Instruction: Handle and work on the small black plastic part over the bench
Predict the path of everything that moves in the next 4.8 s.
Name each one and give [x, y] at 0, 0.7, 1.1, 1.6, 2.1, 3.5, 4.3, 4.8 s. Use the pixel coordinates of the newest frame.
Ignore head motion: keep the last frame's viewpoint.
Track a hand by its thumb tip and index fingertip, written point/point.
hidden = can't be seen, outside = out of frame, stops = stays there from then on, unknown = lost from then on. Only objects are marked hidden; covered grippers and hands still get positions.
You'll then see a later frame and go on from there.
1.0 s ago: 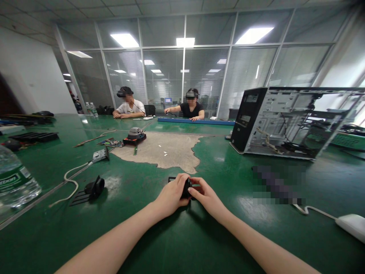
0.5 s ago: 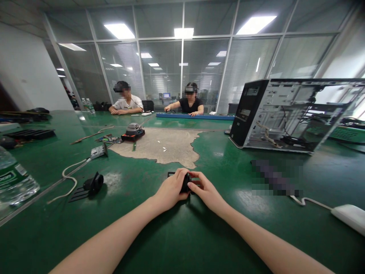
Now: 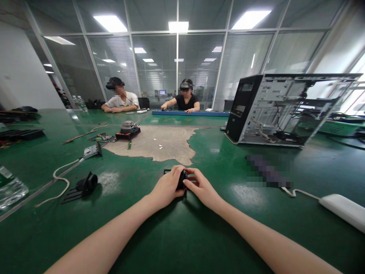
right hand: [185, 182]/[185, 173] [186, 181]/[185, 176] [185, 182]/[185, 175] [185, 182]/[185, 175] [192, 173]/[194, 170] [185, 179]/[185, 175] stops

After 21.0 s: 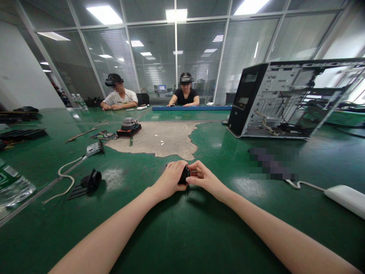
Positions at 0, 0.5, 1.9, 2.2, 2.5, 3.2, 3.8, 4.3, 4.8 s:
right hand: [188, 181]/[191, 171] [189, 177]/[191, 168] [186, 179]/[188, 171] [186, 175]/[187, 172] stops

